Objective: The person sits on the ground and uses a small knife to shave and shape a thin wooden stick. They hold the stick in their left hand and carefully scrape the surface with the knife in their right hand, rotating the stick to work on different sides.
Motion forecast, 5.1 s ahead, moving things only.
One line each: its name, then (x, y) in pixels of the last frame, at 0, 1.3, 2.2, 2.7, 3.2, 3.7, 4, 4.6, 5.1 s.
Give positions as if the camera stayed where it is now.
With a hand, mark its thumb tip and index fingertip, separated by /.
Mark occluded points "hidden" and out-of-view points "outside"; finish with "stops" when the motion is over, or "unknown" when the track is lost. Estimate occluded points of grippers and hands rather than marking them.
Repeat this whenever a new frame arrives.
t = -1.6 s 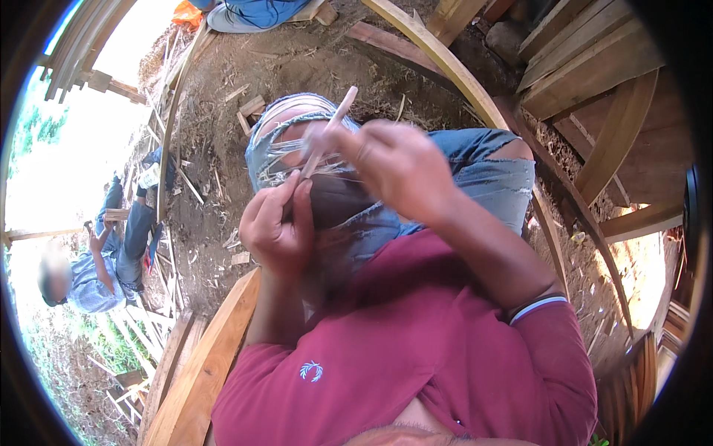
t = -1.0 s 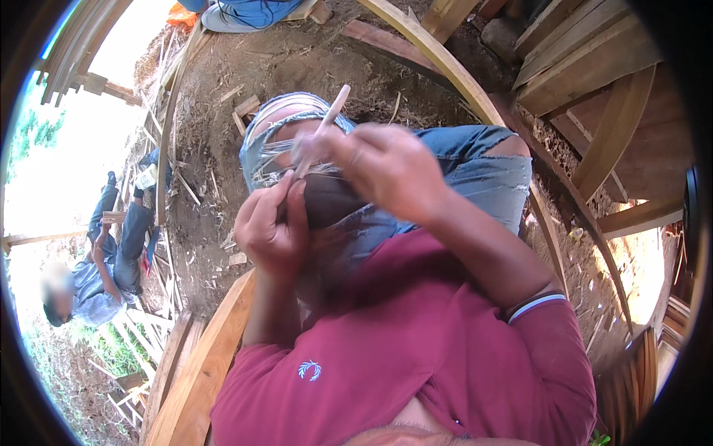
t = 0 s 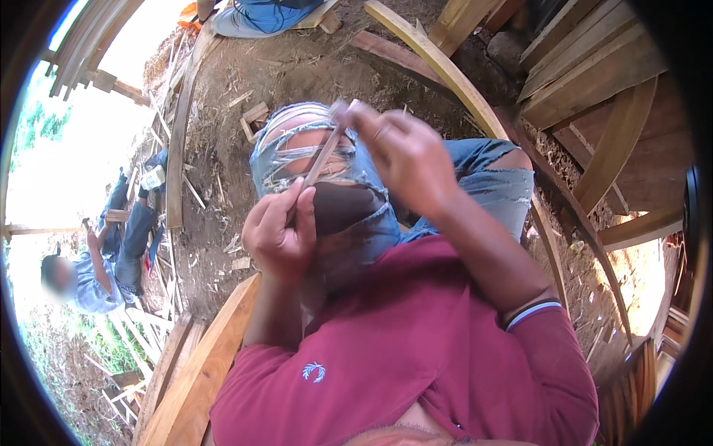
folded piece of sandpaper: (350, 117) (310, 179) (308, 186) (369, 96) (322, 152) (324, 148) (346, 120) (338, 131) (352, 106)
right hand: (361, 157)/(339, 128) (346, 178)/(329, 152) (349, 176)/(325, 154) (381, 118)/(375, 89) (345, 175)/(325, 145) (346, 172)/(329, 141) (360, 156)/(341, 130) (350, 155)/(329, 130) (358, 140)/(339, 115)

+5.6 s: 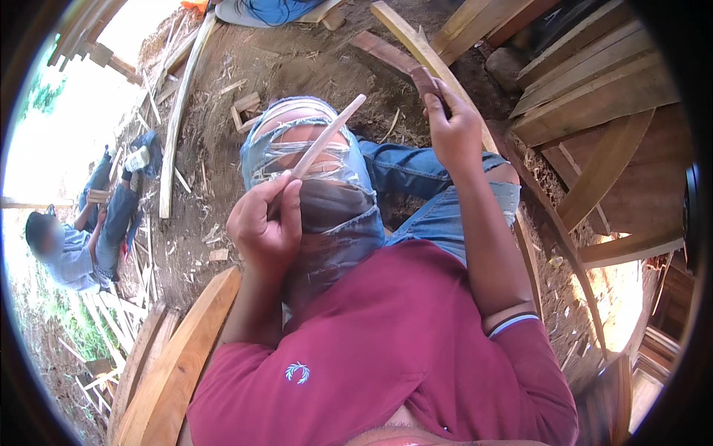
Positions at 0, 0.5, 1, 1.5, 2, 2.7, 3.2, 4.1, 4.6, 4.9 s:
folded piece of sandpaper: (427, 86) (334, 165) (362, 123) (352, 108) (378, 94) (318, 161) (355, 110) (362, 107) (338, 135) (437, 90)
right hand: (424, 94)/(425, 75) (351, 182)/(350, 151) (369, 141)/(373, 117) (353, 140)/(355, 112) (383, 118)/(388, 83) (350, 166)/(334, 134) (361, 138)/(353, 107) (356, 145)/(346, 115) (359, 146)/(350, 115) (438, 100)/(432, 84)

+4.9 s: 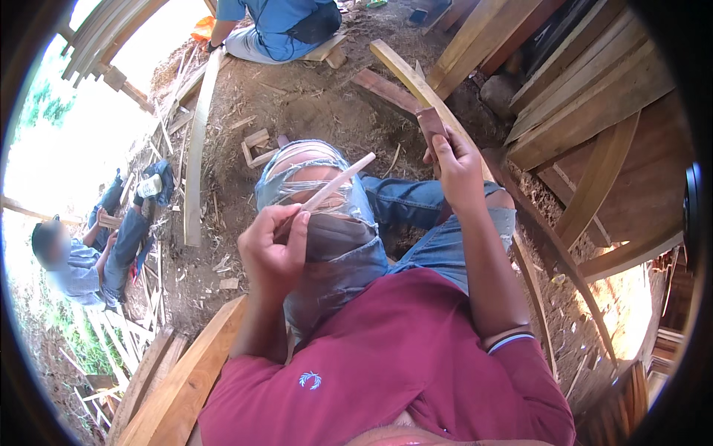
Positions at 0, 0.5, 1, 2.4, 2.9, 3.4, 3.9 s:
thin pointed wooden stick: (330, 187) (339, 182) (410, 107) (449, 186) (450, 188) (450, 189) (441, 187)
folded piece of sandpaper: (431, 127) (393, 176) (439, 149) (434, 210) (433, 207) (443, 193) (495, 167)
left hand: (302, 215)/(294, 211) (322, 179)/(320, 167) (413, 156)/(408, 144) (418, 223)/(426, 202) (420, 224)/(423, 208) (423, 223)/(431, 209) (416, 216)/(427, 207)
right hand: (432, 137)/(427, 122) (389, 200)/(389, 149) (409, 170)/(411, 142) (457, 203)/(461, 169) (454, 209)/(456, 171) (455, 212)/(453, 180) (487, 183)/(493, 152)

